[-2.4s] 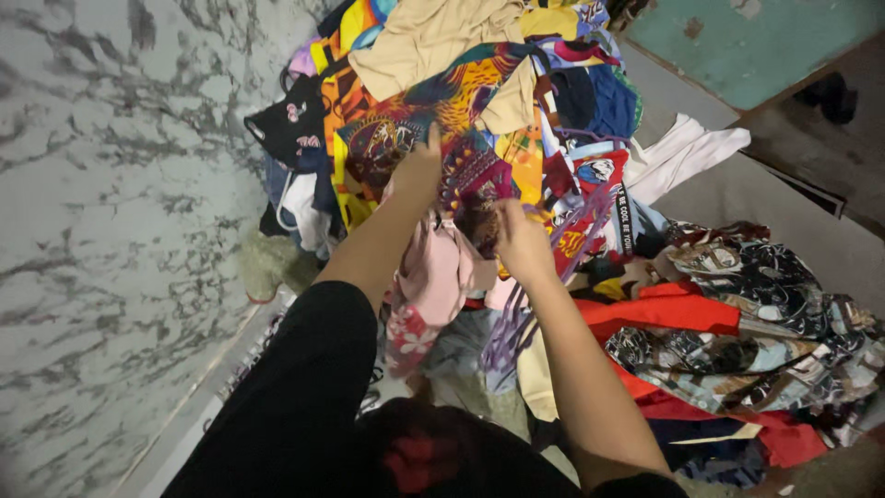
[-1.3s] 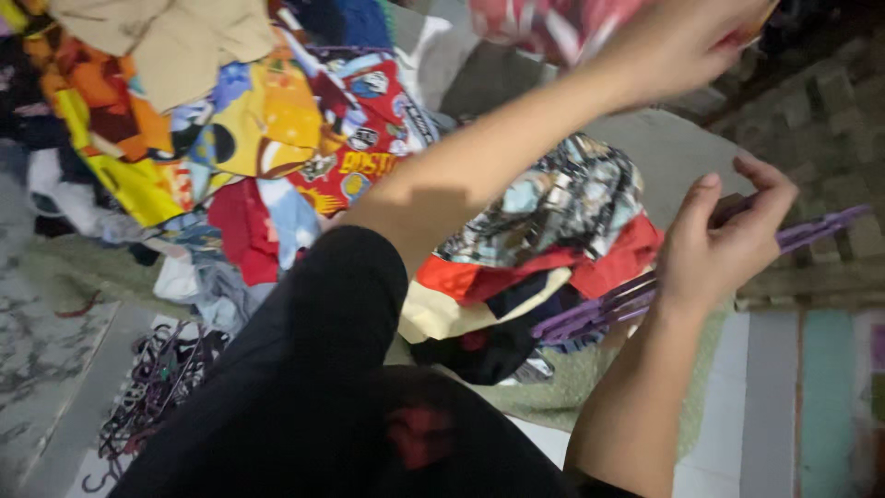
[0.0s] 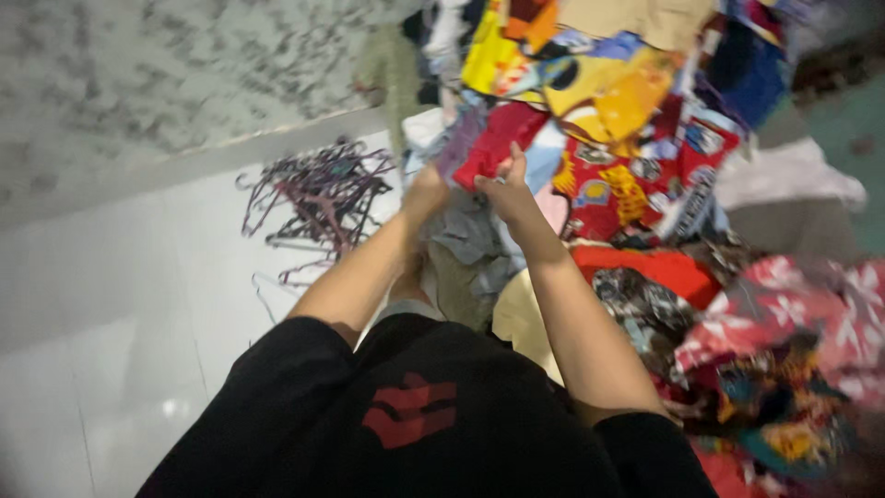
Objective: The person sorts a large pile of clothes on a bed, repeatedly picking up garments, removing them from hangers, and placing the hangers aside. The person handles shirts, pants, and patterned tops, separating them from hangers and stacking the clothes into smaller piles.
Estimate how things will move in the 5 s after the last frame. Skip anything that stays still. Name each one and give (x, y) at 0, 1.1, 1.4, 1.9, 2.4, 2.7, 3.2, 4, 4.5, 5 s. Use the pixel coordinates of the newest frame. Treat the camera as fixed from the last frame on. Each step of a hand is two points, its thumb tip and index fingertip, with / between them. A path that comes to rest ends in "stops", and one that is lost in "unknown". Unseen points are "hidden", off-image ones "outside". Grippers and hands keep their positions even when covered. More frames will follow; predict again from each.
beige top: (636, 17) (636, 17) (636, 17) outside (679, 58) (687, 83) (636, 165) outside (855, 356) (855, 356)
purple hanger: hidden hidden hidden outside (686, 18) (647, 79) (680, 198) outside (716, 386) (867, 314)
left hand: (449, 179)/(443, 163) (609, 106)/(616, 97) (611, 83)/(623, 72) (618, 72)/(634, 61) (600, 68)/(614, 47) (584, 126)/(601, 113) (558, 168)/(564, 158) outside (660, 323)/(647, 318) (749, 302)/(768, 289)
right hand: (483, 179)/(519, 147) (623, 139)/(623, 132) (640, 94)/(668, 78) (632, 87)/(649, 73) (657, 76)/(687, 55) (639, 77)/(646, 73) (719, 185)/(724, 186) outside (731, 380)/(732, 382) (841, 301)/(866, 308)

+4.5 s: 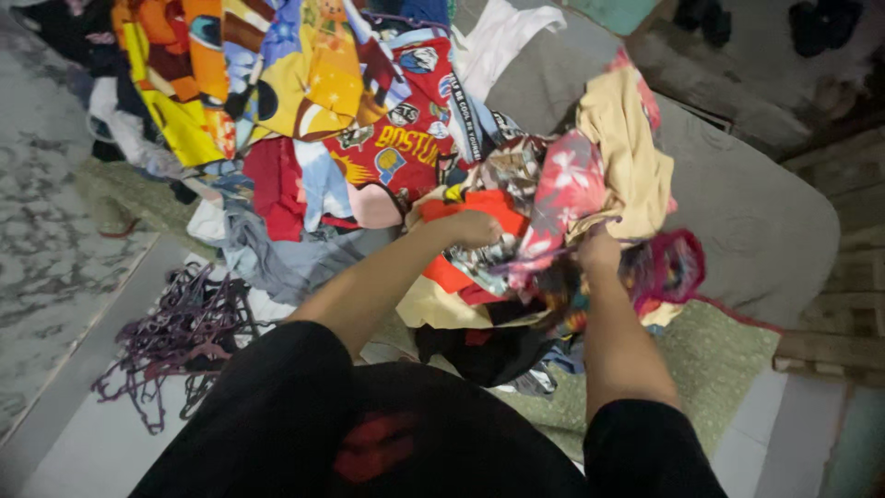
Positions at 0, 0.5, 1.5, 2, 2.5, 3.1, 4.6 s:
purple hanger: (581, 242) (559, 138) hidden hidden hidden hidden hidden
yellow and orange cartoon-print garment: (249, 69) (249, 69) (249, 69) (249, 69) (264, 1) (230, 37) (355, 102)
left hand: (501, 234)/(493, 236) (489, 194)/(497, 171) (140, 261)/(77, 230) (240, 127)/(213, 89) (285, 60)/(222, 38) (272, 89)/(278, 75) (357, 53)/(354, 33)
right hand: (584, 230)/(589, 229) (533, 145)/(558, 132) (229, 284)/(222, 269) (293, 95)/(291, 93) (287, 112)/(284, 115) (324, 6)/outside (488, 83)/(504, 69)

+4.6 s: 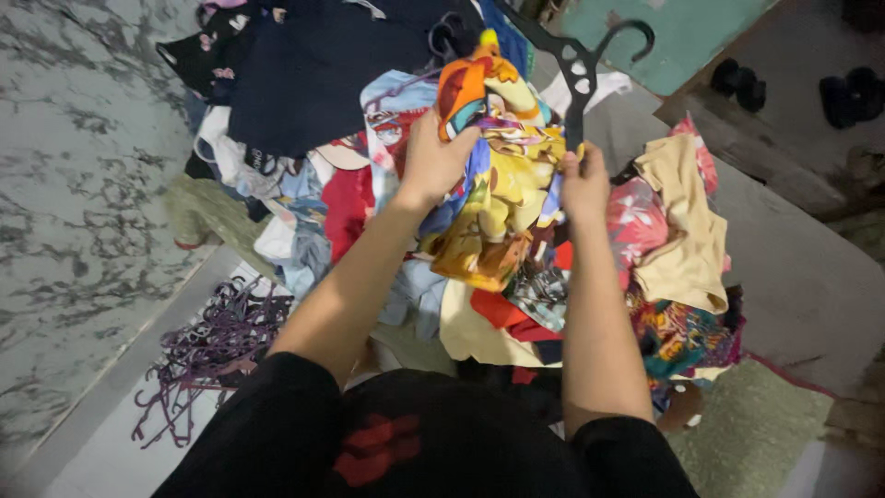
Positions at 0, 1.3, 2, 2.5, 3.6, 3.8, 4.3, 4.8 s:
yellow and orange cartoon-print garment: (495, 173) (481, 183) (481, 181) (500, 148) (611, 246) stops
black hanger: (577, 69) (533, 109) (513, 88) (619, 168) (614, 188) (486, 153) (152, 304) hidden
left hand: (473, 126)/(471, 108) (525, 176)/(502, 144) (506, 168)/(492, 150) (424, 127)/(417, 109) (531, 227)/(523, 207) (511, 193)/(489, 172) (223, 251)/(167, 241) (306, 196)/(298, 179)
right hand: (569, 151)/(584, 138) (562, 189)/(585, 155) (540, 182)/(562, 180) (610, 203)/(620, 189) (593, 238)/(604, 217) (510, 218)/(513, 199) (268, 289)/(267, 280) (364, 195)/(365, 202)

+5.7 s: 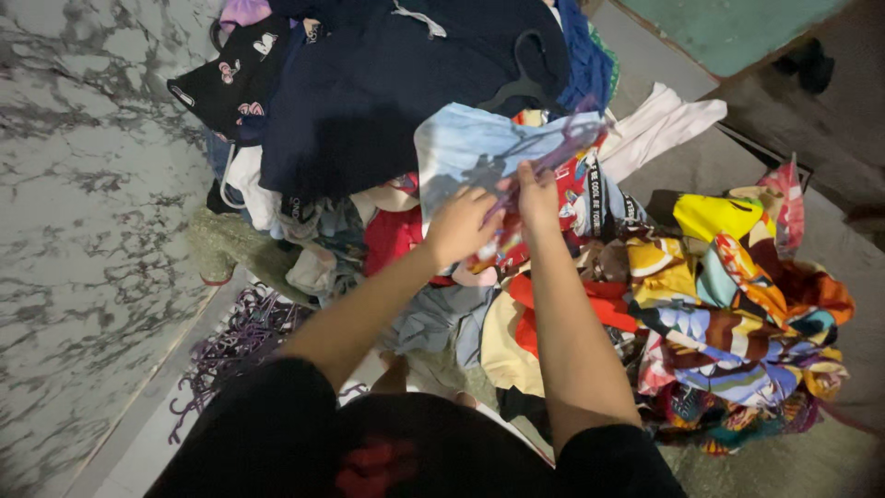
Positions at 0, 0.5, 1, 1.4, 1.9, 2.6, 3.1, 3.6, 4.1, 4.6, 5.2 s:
red basketball-logo shorts: (553, 201) (543, 284) (624, 330) (655, 260) (631, 232) (544, 254) (528, 244) (713, 312) (695, 324) stops
light pink garment: (477, 274) (537, 229) (571, 260) (588, 241) (577, 234) (557, 237) (550, 184) (836, 283) (761, 306) stops
purple hanger: (546, 152) (595, 210) (690, 226) (708, 223) (684, 207) (695, 291) (826, 337) outside (541, 272) (242, 339) hidden
blue tie-dye garment: (470, 159) (470, 159) (470, 159) (470, 159) (470, 159) (470, 159) (470, 159) (470, 159) (470, 159) (470, 159) (477, 188)
left hand: (500, 217)/(490, 211) (517, 298)/(516, 287) (603, 357)/(603, 348) (641, 328)/(638, 308) (631, 334)/(625, 328) (575, 213)/(561, 186) (547, 153)/(551, 158) (780, 315)/(826, 260) (522, 288)/(521, 247) (215, 346)/(206, 322) (368, 230)/(368, 210)
right hand: (528, 161)/(526, 166) (596, 187)/(583, 191) (714, 216)/(701, 240) (735, 235)/(723, 264) (707, 230)/(694, 215) (760, 337)/(719, 299) outside/(861, 360) outside (553, 312)/(550, 291) (329, 346)/(329, 335) (419, 195)/(417, 193)

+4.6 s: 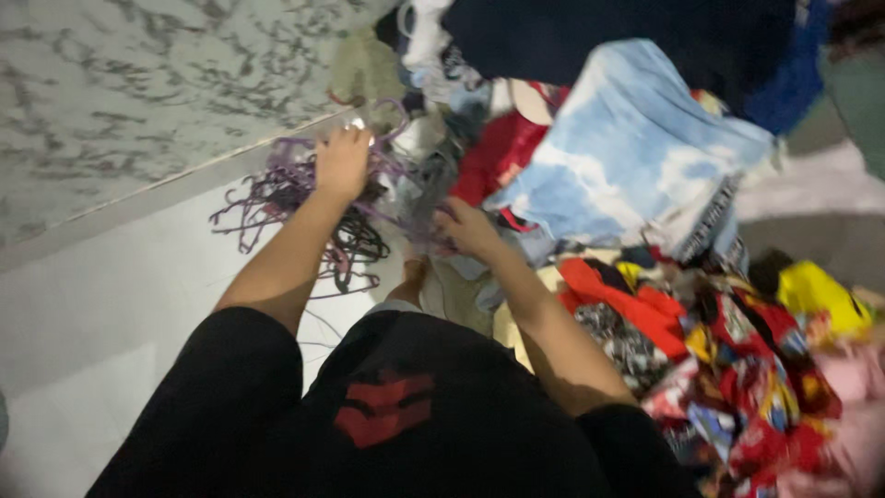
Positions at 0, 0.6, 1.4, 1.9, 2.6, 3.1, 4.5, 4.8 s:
blue tie-dye garment: (629, 152) (654, 167) (644, 221) (604, 256) (627, 336) (566, 330) (586, 282) (584, 277)
peach garment: hidden hidden hidden (642, 253) (691, 287) (674, 282) (624, 242) (625, 243)
black hanger: hidden hidden (719, 187) (722, 264) (817, 315) (782, 327) (740, 347) (734, 340)
left hand: (360, 159)/(366, 137) (536, 147)/(547, 131) (636, 203)/(642, 187) (582, 238)/(594, 221) (652, 378)/(671, 384) (647, 369)/(658, 358) (660, 224)/(639, 206) (653, 237)/(643, 235)
right hand: (441, 219)/(441, 213) (585, 151)/(583, 150) (697, 182)/(721, 196) (731, 243)/(724, 255) (830, 309)/(824, 316) (797, 319)/(793, 326) (753, 340)/(750, 340) (741, 333)/(740, 328)

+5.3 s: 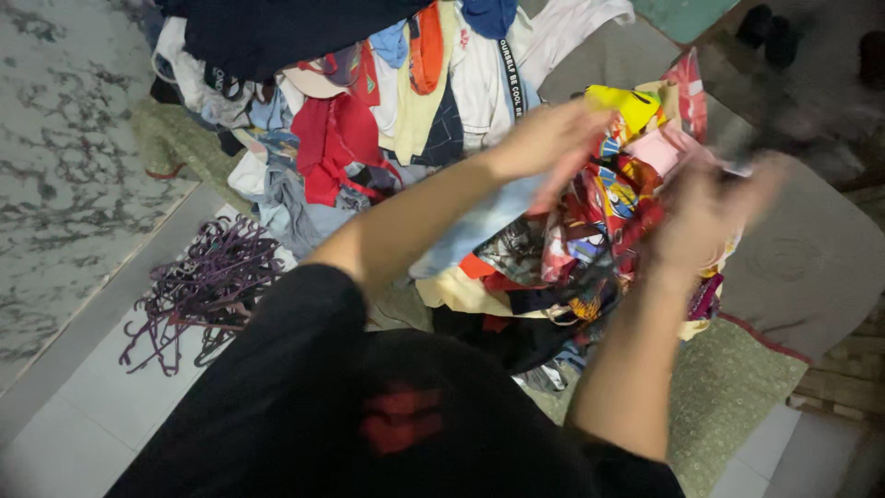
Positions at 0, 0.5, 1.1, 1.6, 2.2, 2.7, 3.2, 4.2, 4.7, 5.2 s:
blue tie-dye garment: (477, 228) (589, 228) (589, 218) stops
peach garment: (567, 166) (649, 158) (636, 152) stops
black hanger: (691, 208) (718, 242) (297, 214) hidden hidden hidden hidden hidden hidden hidden
navy garment: (283, 28) (283, 28) (283, 28) (283, 28) outside outside (394, 32) (552, 183) (693, 260) (661, 261)
purple hanger: hidden hidden hidden hidden hidden hidden hidden (772, 135) (862, 236) outside
left hand: (604, 122)/(609, 109) (642, 180)/(661, 150) (254, 211)/(237, 197) (135, 212)/(80, 179) (308, 22)/outside (373, 171)/(385, 171) (334, 78)/(339, 55) (504, 75)/(509, 56) (707, 214)/(730, 171) (621, 200)/(634, 191)
right hand: (694, 168)/(757, 153) (711, 205)/(786, 189) (341, 231)/(337, 220) (276, 212)/(281, 200) (393, 81)/(393, 76) (421, 58)/(436, 40) (473, 99)/(502, 91) (739, 131)/(738, 133) (847, 268)/(855, 259) outside

